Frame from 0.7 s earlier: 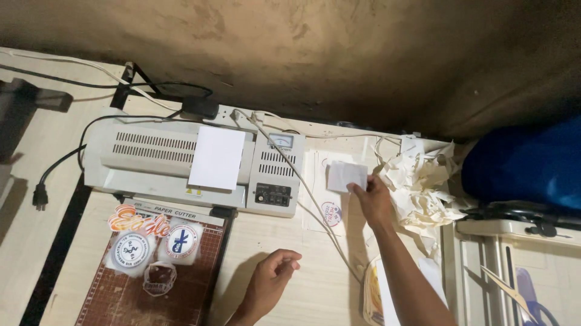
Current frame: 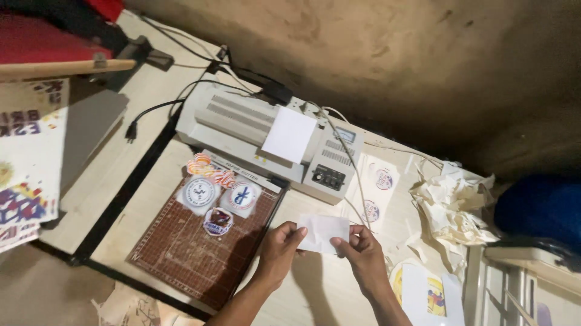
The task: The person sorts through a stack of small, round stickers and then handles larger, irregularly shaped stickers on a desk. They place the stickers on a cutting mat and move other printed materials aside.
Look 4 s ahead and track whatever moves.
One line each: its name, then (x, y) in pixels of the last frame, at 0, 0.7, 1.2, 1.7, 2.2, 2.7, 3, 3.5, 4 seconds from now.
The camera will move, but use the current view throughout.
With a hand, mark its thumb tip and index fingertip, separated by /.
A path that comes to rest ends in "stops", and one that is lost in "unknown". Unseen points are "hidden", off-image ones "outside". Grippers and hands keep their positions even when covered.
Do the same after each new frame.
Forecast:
small white paper piece: (322, 234) (300, 209) (313, 163) (321, 148) stops
stack of sticker sheets with round logos: (377, 193) (377, 193) (377, 193) (377, 193) (377, 193) (377, 193) (377, 193) (386, 198) (405, 242)
larger white paper sheet: (289, 134) (289, 134) (289, 120) (295, 132) (300, 135) stops
left hand: (305, 229)/(308, 236) (260, 206)/(257, 200) (272, 138)/(278, 127) (285, 158)/(293, 140) (364, 248)/(366, 229) (367, 253)/(364, 231) (365, 253)/(362, 231) (366, 251)/(366, 229) (360, 260)/(344, 209)
right hand: (336, 239)/(343, 233) (317, 212)/(316, 214) (331, 166)/(331, 165) (373, 160)/(373, 151) (379, 185)/(383, 159) (379, 189)/(379, 159) (377, 190)/(378, 162) (392, 182)/(390, 166) (431, 266)/(430, 255)

